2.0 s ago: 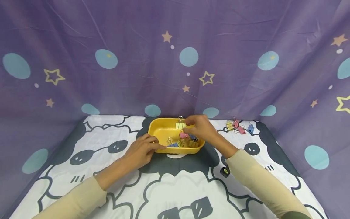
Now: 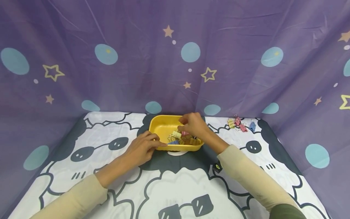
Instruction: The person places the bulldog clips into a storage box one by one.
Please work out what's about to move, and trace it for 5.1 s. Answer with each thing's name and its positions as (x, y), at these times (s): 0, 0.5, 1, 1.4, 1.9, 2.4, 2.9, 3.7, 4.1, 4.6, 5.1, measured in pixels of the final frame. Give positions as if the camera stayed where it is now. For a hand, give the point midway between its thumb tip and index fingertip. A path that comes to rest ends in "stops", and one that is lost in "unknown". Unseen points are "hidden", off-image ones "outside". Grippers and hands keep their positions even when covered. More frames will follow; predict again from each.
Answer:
right hand: (175, 124) (187, 122) (205, 119) (222, 119) (238, 123) (248, 124) (248, 127) (251, 128) stops

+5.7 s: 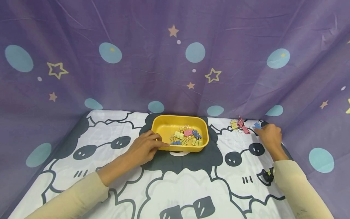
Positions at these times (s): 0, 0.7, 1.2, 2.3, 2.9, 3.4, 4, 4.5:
blue bulldog clip: (258, 126) (249, 119) (235, 114) (196, 114) (179, 118) (172, 123) (167, 126) (167, 139)
right hand: (255, 132) (247, 122) (232, 118) (195, 117) (179, 121) (171, 127) (168, 131) (166, 129)

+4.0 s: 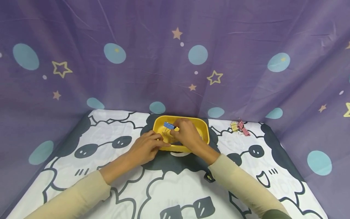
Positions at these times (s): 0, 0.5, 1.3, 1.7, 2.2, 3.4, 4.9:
blue bulldog clip: (169, 126) (168, 140) stops
right hand: (170, 132) (167, 129) (190, 123) (207, 119) (220, 119) (239, 125) (244, 136)

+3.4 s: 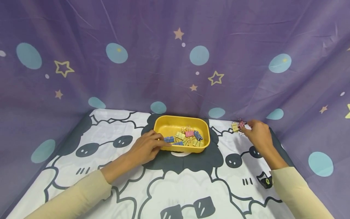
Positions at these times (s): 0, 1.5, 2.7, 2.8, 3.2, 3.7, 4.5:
pink bulldog clip: hidden (245, 131) (246, 130) (247, 130) (250, 127) (247, 125) (229, 126)
right hand: (240, 126) (244, 137) (243, 133) (244, 132) (246, 129) (243, 126) (226, 127)

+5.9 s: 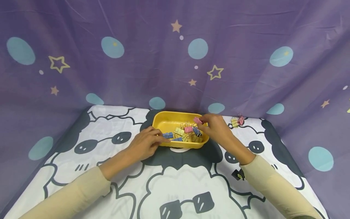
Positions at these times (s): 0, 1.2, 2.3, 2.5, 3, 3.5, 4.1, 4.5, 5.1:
pink bulldog clip: (198, 121) (183, 121) (171, 116) (170, 118) (174, 127) stops
right hand: (193, 124) (177, 124) (168, 119) (168, 119) (174, 118) (188, 115) (209, 113) (220, 116) (231, 125)

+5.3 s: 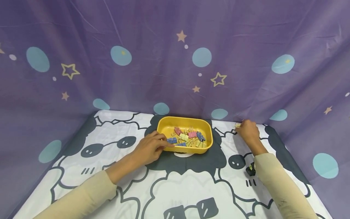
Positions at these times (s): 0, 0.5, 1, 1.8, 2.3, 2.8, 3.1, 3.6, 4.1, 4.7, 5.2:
yellow bulldog clip: (238, 125) (239, 127) (239, 129) (235, 130) (233, 129) (231, 124) (228, 121) (217, 118) (207, 117) (195, 119) (183, 118)
right hand: (235, 131) (237, 132) (238, 133) (232, 133) (232, 132) (230, 128) (228, 125) (217, 122) (207, 121) (194, 123) (182, 122)

